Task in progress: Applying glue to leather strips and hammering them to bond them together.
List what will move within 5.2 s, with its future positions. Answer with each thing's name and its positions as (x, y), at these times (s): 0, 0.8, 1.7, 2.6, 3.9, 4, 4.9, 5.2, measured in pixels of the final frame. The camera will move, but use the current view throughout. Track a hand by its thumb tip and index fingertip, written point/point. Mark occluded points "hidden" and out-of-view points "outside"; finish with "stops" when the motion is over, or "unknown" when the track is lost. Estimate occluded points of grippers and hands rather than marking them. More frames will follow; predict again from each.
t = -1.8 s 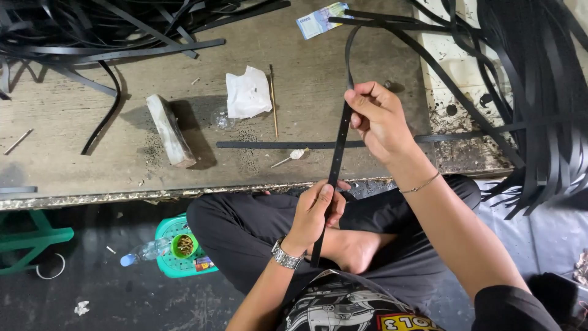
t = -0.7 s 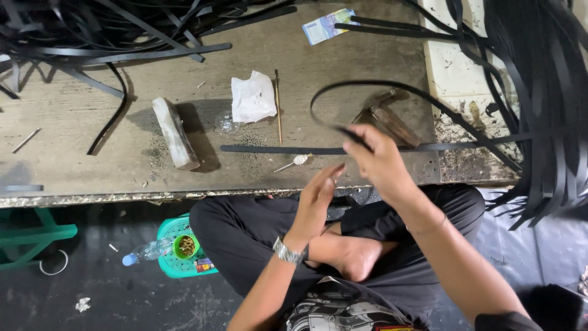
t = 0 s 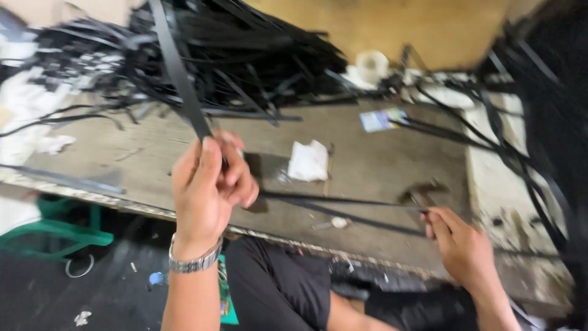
black leather strip: (303, 198) (217, 23) hidden hidden hidden hidden hidden hidden
metal punch with white wrapped grip: (335, 222) hidden (366, 229) (360, 208) (360, 201) (361, 200) (366, 205) (369, 205)
left hand: (209, 143)/(238, 143) outside (364, 235)/(369, 230) (359, 211)/(364, 203) (355, 201)/(357, 195) (356, 200)/(358, 195) (363, 208)/(363, 201) (362, 208)/(362, 200)
right hand: (436, 221)/(424, 220) (365, 66)/(381, 32) (407, 243)/(407, 234) (413, 213)/(411, 207) (345, 252)/(358, 225) (343, 270)/(342, 260) (395, 267)/(405, 250) (407, 236)/(426, 219)

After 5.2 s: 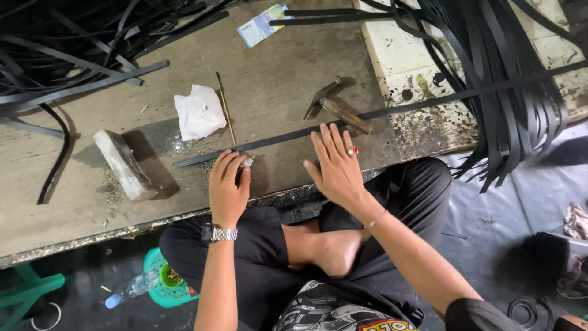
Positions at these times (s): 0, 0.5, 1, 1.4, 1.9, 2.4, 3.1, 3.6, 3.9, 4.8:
black leather strip: hidden hidden hidden hidden hidden (435, 109) (439, 89) (425, 94) (425, 112) (390, 193)
metal punch with white wrapped grip: (247, 163) (247, 162) (227, 181) stops
left hand: (248, 165)/(245, 155) (245, 165)/(245, 157) (291, 172)/(296, 164) (399, 172)/(410, 170) (403, 179)/(410, 177) (398, 184)/(405, 184) (405, 184)/(406, 188) (391, 247)/(380, 249) (371, 237)/(372, 222) (349, 247)/(358, 228)
right hand: (306, 161)/(314, 133) (307, 156)/(316, 130) (420, 171)/(422, 165) (450, 164)/(467, 158) (435, 171)/(442, 164) (436, 168)/(439, 162) (424, 160)/(425, 157) (415, 170)/(409, 164) (413, 172)/(407, 165) (381, 213)/(375, 214)

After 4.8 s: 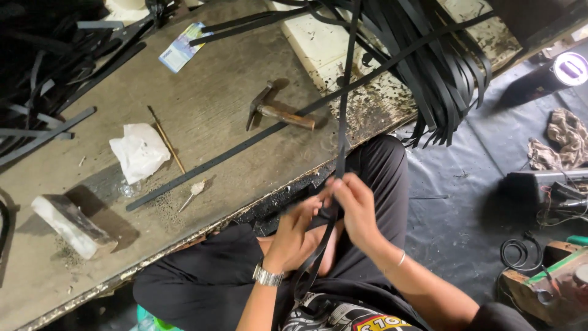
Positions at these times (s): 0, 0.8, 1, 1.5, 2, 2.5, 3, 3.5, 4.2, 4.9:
black leather strip: (341, 165) (290, 233) (279, 263) (220, 224) (194, 230) (200, 228) (244, 196) (224, 210) (239, 196) (220, 200)
left hand: (317, 227)/(321, 207) (266, 227)/(270, 208) (207, 222)/(223, 233) (141, 243)/(156, 241) (145, 247)/(149, 243) (157, 228)/(171, 213) (153, 223)/(162, 230) (188, 215)/(196, 219) (193, 205)/(199, 210) (228, 193)/(224, 198)
right hand: (336, 186)/(331, 189) (295, 172)/(282, 186) (224, 230)/(248, 246) (203, 231)/(215, 235) (187, 224)/(202, 228) (183, 225)/(199, 227) (245, 191)/(255, 195) (208, 217)/(227, 212) (255, 186)/(268, 187) (294, 152)/(313, 157)

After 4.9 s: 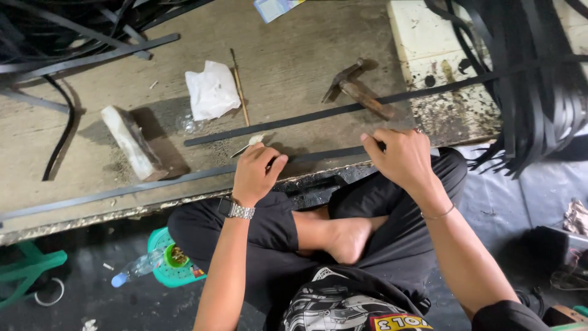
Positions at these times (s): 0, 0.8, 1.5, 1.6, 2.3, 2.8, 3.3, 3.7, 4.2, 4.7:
black leather strip: (276, 163) (318, 151) (341, 142) (353, 140) (362, 138) (372, 138) (389, 131) (390, 130) stops
metal punch with white wrapped grip: (253, 142) (253, 142) (253, 142) (253, 142) (253, 142) (253, 142) (253, 142) (253, 142) (253, 142) (261, 118)
left hand: (288, 158)/(279, 162) (327, 153)/(325, 148) (302, 151)/(302, 144) (289, 151)/(287, 147) (272, 153)/(272, 149) (287, 150)/(290, 147) (269, 158)/(273, 154) (258, 161)/(263, 157) (250, 160)/(254, 153) (259, 118)/(254, 113)
right hand: (366, 138)/(383, 149) (438, 112)/(442, 119) (361, 141)/(357, 136) (373, 135)/(369, 132) (381, 137)/(383, 129) (340, 145)/(336, 141) (358, 136)/(354, 132) (345, 138)/(341, 134) (318, 145)/(316, 142) (310, 144)/(308, 140)

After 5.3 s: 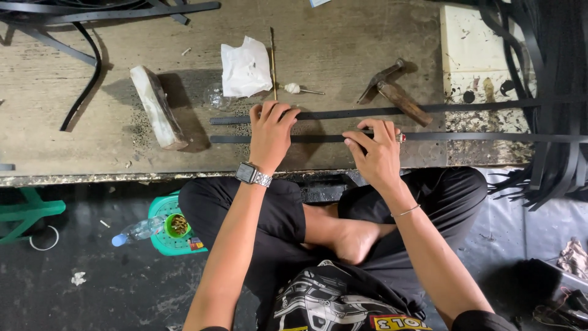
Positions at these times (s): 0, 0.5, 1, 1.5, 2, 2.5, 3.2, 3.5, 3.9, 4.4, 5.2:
black leather strip: (438, 109) (439, 112) (439, 113) (440, 113) (439, 124) (441, 126) (447, 124) stops
left hand: (295, 114)/(297, 111) (298, 135)/(302, 131) (294, 134)/(299, 132) (298, 138)/(298, 132) (300, 140)/(300, 134) (300, 139)/(300, 134) (297, 139)/(296, 134) (297, 139)/(296, 134) (297, 140)/(297, 134) (299, 139)/(298, 137) (292, 141)/(294, 136)
right hand: (347, 138)/(345, 135) (348, 138)/(342, 126) (345, 138)/(339, 128) (346, 136)/(342, 125) (348, 138)/(347, 129) (349, 137)/(349, 130) (361, 134)/(361, 127) (361, 134)/(362, 127) (361, 134)/(362, 127) (360, 135)/(360, 127) (363, 134)/(364, 130)

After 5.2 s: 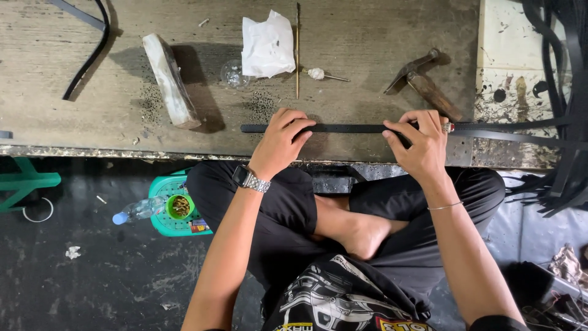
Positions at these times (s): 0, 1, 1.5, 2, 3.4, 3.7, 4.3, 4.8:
black leather strip: (473, 126) (466, 126) (460, 127) (462, 126) (454, 120) (453, 120) (457, 119) (459, 121)
black leather strip: (473, 133) (467, 134) (460, 134) (463, 132) (456, 127) (455, 127) (458, 126) (460, 128)
thin yellow marking stick: (298, 52) (290, 64) (350, 85) (356, 89) (313, 122) (334, 91) (326, 110) (349, 99)
left hand: (312, 129)/(314, 123) (310, 131)/(309, 128) (309, 130)/(307, 128) (286, 129)/(284, 126) (288, 129)/(284, 128) (285, 127)/(283, 128) stops
right hand: (386, 129)/(388, 124) (304, 87)/(308, 89) (327, 119)/(324, 121) (329, 123)/(329, 121) (294, 128)/(294, 127) (308, 118)/(305, 115) (307, 124)/(310, 124) (322, 121)/(323, 120)

